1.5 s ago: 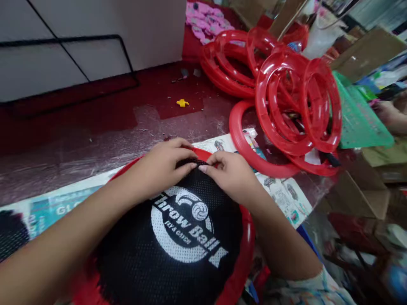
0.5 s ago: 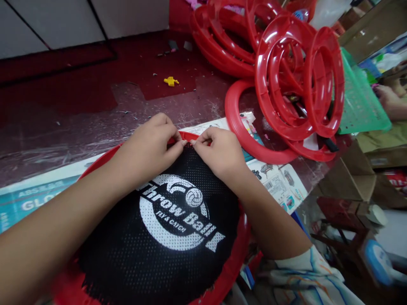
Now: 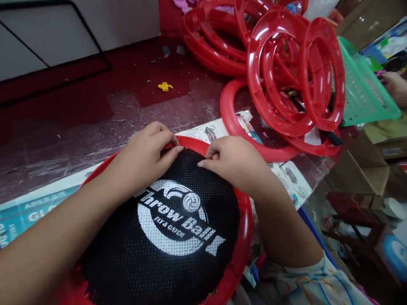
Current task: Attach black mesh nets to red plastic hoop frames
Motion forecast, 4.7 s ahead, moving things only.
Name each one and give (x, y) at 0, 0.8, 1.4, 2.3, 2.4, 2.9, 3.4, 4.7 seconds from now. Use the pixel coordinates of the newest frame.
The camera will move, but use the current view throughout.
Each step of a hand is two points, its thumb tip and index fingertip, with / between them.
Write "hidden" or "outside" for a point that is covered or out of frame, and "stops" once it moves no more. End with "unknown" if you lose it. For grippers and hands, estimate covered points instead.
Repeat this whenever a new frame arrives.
right hand: (203, 162)/(212, 166) (211, 149)/(211, 156) (207, 147)/(206, 153) (212, 163)/(222, 168) (212, 166)/(221, 170) (218, 155)/(221, 162) (221, 159)/(223, 164) (227, 172)/(237, 180)

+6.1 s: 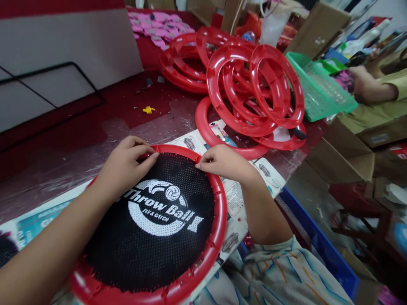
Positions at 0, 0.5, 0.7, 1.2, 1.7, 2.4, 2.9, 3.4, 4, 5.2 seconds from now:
red pegged hoop frame: (149, 225) (171, 216) (169, 217) (174, 213) (108, 239) (79, 221) (78, 198) (5, 248) hidden hidden
black Throw Ball mesh net: (151, 220) (169, 207) (167, 208) (171, 202) (103, 228) (72, 204) (70, 188) outside hidden hidden
red hoop cover ring: (242, 90) (242, 90) (253, 89) (259, 57) (199, 46) (131, 194) (138, 163) (107, 168) (6, 162) (9, 164)
left hand: (158, 152)/(156, 155) (162, 142)/(158, 139) (121, 170)/(109, 166) (107, 220)/(102, 215) outside/(3, 231) outside outside/(4, 207) outside/(4, 232) unknown
right hand: (199, 165)/(201, 170) (195, 159)/(202, 163) (228, 124)/(240, 110) (260, 85)/(267, 72) unknown

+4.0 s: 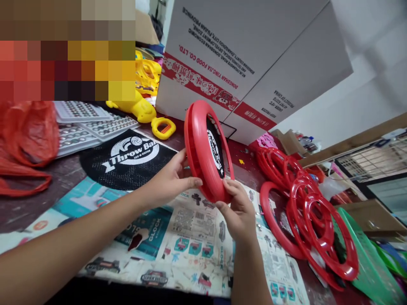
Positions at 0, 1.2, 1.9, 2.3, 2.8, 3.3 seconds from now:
red pegged hoop frame: (207, 154) (199, 152) (201, 153) (200, 153) (205, 156) (237, 173)
black Throw Ball mesh net: (215, 150) (208, 148) (208, 148) (208, 149) (212, 151) (241, 177)
red hoop cover ring: (212, 152) (202, 149) (202, 149) (202, 150) (207, 153) (251, 168)
left hand: (206, 179)/(202, 154) (204, 170)/(200, 145) (205, 175)/(202, 144) (205, 175)/(201, 143) (205, 173)/(199, 157) (202, 195)/(201, 184)
right hand: (218, 199)/(222, 180) (214, 196)/(219, 180) (213, 199)/(218, 184) (213, 199)/(216, 182) (206, 204)/(207, 189) (266, 213)/(341, 205)

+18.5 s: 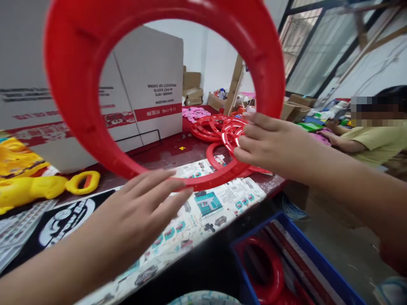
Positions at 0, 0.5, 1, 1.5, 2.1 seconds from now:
red pegged hoop frame: (167, 85) (62, 126) (52, 185) (117, 199) (115, 207)
left hand: (161, 215)/(180, 196) (169, 186)/(168, 185) (147, 174)/(146, 168) (163, 195)/(168, 182) (169, 194)/(174, 189)
right hand: (243, 145)/(242, 158) (191, 163)/(176, 159) (152, 179)/(156, 176) (163, 181)/(165, 183) (160, 187)/(160, 190)

